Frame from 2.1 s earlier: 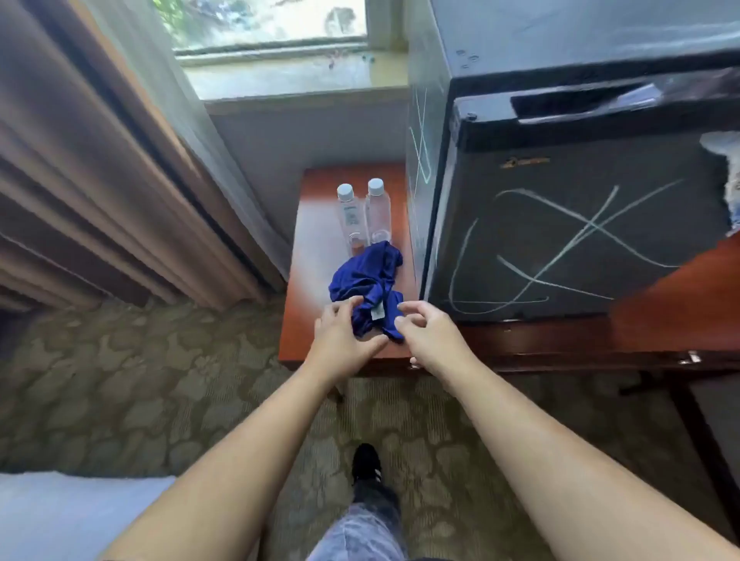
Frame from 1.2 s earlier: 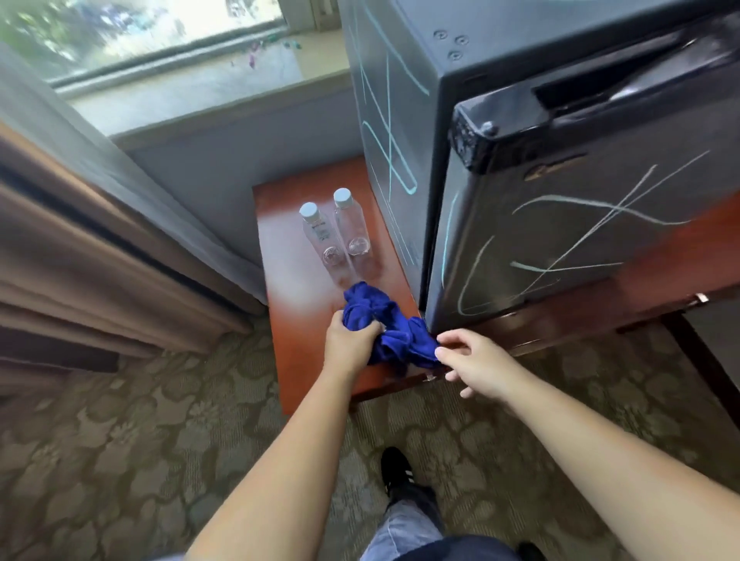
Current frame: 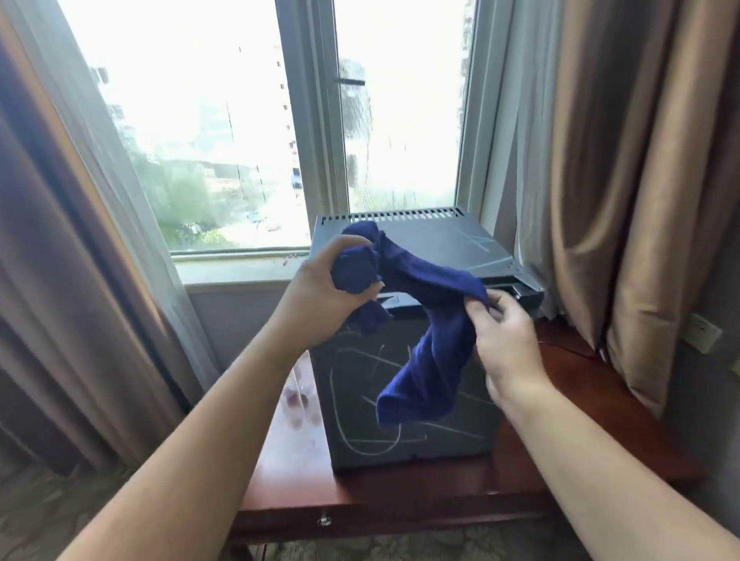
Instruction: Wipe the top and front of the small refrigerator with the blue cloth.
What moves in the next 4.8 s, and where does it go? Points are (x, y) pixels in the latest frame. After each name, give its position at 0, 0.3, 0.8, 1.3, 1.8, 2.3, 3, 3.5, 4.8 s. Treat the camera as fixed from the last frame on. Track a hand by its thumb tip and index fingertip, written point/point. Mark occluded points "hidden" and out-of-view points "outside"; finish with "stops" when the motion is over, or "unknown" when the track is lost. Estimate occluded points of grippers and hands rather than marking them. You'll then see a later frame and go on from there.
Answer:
blue cloth: (419, 312) (387, 254) (352, 264) (334, 232) (333, 225) (377, 254) (496, 249) (471, 214) (448, 240)
left hand: (382, 281)/(371, 245) (364, 265)/(359, 203) (340, 292)/(355, 270) (314, 249)/(323, 249) (319, 246)/(322, 248) (385, 273)/(383, 273) (494, 252)/(481, 270) (464, 224)/(459, 231) (449, 241)/(447, 220)
right hand: (466, 289)/(466, 288) (407, 240)/(398, 222) (349, 293)/(346, 248) (332, 250)/(325, 221) (335, 244)/(330, 220) (385, 283)/(371, 248) (492, 259)/(478, 235) (470, 227)/(467, 209) (454, 244)/(441, 220)

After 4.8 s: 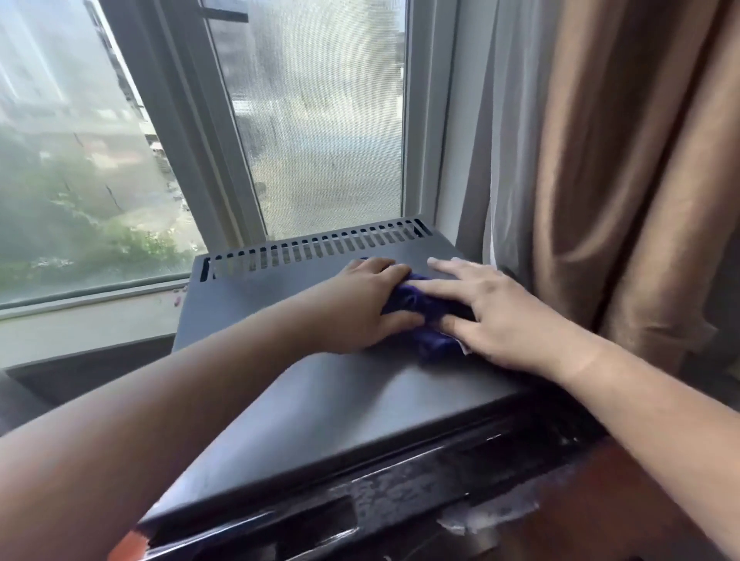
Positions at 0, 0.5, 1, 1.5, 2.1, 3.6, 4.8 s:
blue cloth: (425, 310) (446, 259) (263, 265) (270, 312) (412, 246) (304, 252) (350, 469)
left hand: (427, 310)/(414, 260) (431, 253)/(420, 232) (236, 283)/(225, 261) (247, 332)/(246, 291) (396, 253)/(388, 222) (286, 249)/(283, 236) (347, 506)/(325, 425)
right hand: (436, 313)/(408, 271) (472, 277)/(466, 240) (263, 288)/(272, 275) (303, 323)/(295, 305) (417, 258)/(426, 253) (320, 257)/(306, 235) (398, 484)/(365, 444)

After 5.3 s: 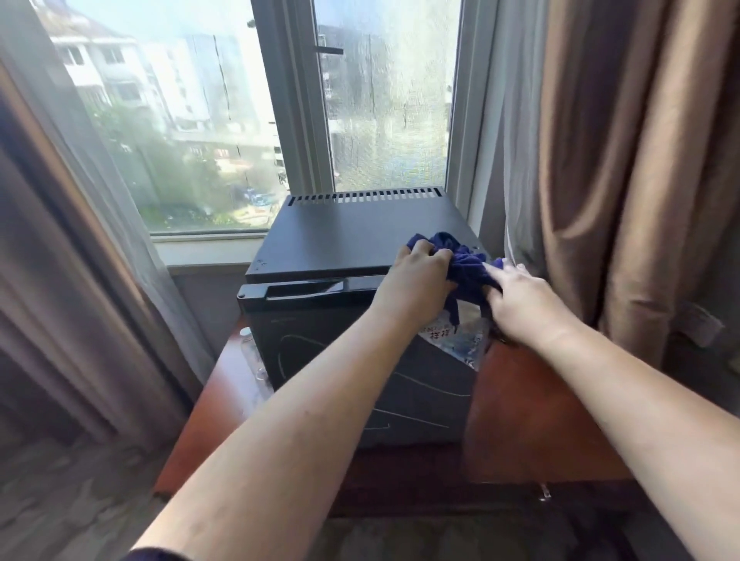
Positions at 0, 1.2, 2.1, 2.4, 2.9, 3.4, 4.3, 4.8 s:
blue cloth: (465, 272) (416, 276) (359, 262) (284, 274) (243, 288) (260, 324) (373, 348) (387, 397)
left hand: (453, 281)/(447, 255) (395, 256)/(386, 242) (328, 258)/(324, 238) (249, 264)/(247, 249) (213, 294)/(220, 294) (264, 345)/(243, 332) (381, 373)/(364, 354) (395, 412)/(385, 405)
right hand: (487, 291)/(482, 265) (439, 306)/(444, 290) (367, 294)/(393, 289) (287, 312)/(311, 300) (258, 327)/(277, 298) (296, 370)/(294, 341) (391, 355)/(399, 358) (397, 405)/(410, 393)

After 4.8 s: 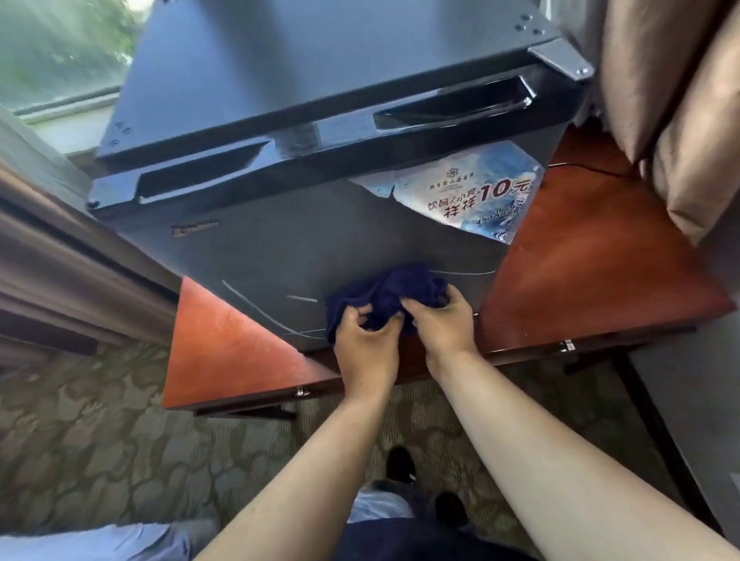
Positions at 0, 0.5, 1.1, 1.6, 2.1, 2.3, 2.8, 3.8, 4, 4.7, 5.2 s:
blue cloth: (387, 295) (499, 279) (383, 299) (210, 272) (288, 314) (316, 339) (397, 328) (345, 329) (286, 340) (449, 314) (407, 334)
left hand: (400, 313)/(385, 308) (460, 290)/(466, 293) (333, 319)/(322, 309) (144, 318)/(146, 280) (246, 334)/(242, 316) (286, 357)/(278, 344) (361, 343)/(361, 337) (302, 343)/(297, 335) (248, 347)/(242, 336) (419, 329)/(408, 325) (369, 338)/(369, 340)
right hand: (401, 302)/(416, 284) (510, 275)/(510, 255) (394, 294)/(387, 293) (244, 268)/(226, 262) (296, 320)/(301, 305) (325, 341)/(336, 325) (410, 331)/(431, 323) (348, 329)/(366, 329) (291, 344)/(309, 342) (457, 317)/(472, 308) (412, 335)/(424, 321)

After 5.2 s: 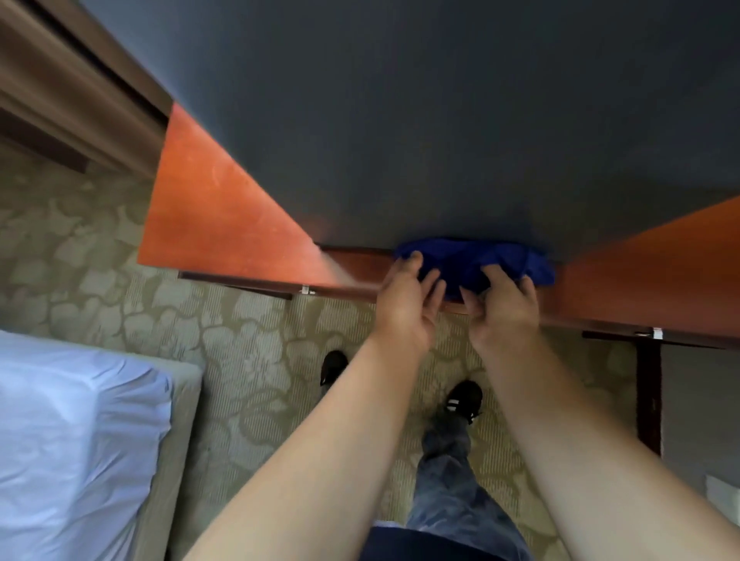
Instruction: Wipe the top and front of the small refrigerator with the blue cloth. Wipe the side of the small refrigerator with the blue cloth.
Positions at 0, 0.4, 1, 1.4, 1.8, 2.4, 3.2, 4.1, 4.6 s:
blue cloth: (472, 264) (316, 243) (537, 250) outside outside (472, 12) hidden outside hidden
left hand: (420, 254)/(414, 254) (260, 224)/(258, 213) (498, 256)/(507, 248) (692, 253)/(699, 254) (714, 213)/(612, 183) (284, 50)/(306, 40) unknown
right hand: (478, 266)/(502, 254) (321, 254)/(341, 252) (548, 254)/(576, 244) outside outside unknown

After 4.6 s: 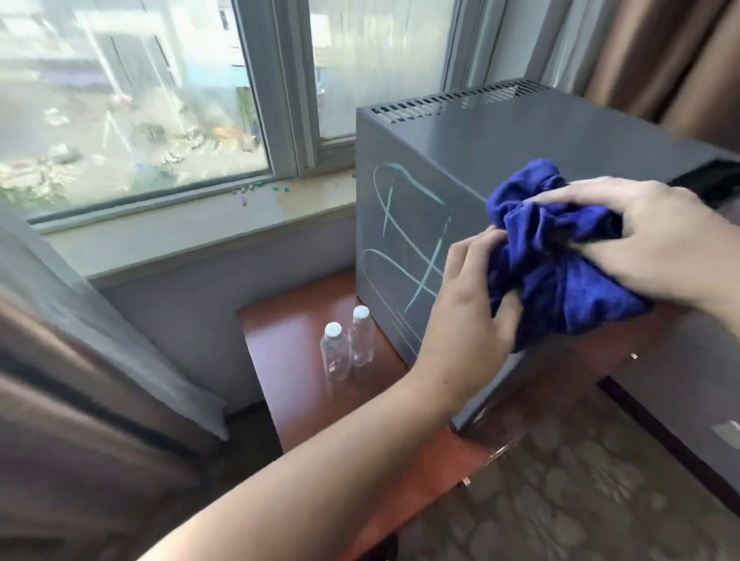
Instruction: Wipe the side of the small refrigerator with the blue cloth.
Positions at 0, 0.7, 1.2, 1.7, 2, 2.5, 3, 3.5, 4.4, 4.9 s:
blue cloth: (555, 260) (460, 251) (351, 157) (400, 247) (473, 351) (384, 233) (354, 209) (459, 361) (358, 241) (368, 254)
left hand: (505, 297)/(507, 235) (444, 292)/(450, 268) (352, 185)/(351, 158) (405, 285)/(399, 262) (458, 366)/(457, 366) (375, 229)/(370, 219) (364, 228)/(356, 215) (462, 396)/(471, 375) (343, 239)/(358, 243) (357, 320)/(366, 307)
right hand: (552, 244)/(524, 204) (475, 229)/(446, 215) (353, 136)/(340, 134) (402, 237)/(394, 234) (519, 373)/(498, 346) (388, 235)/(379, 215) (358, 215)/(358, 202) (469, 361)/(471, 354) (356, 276)/(349, 226) (385, 256)/(379, 254)

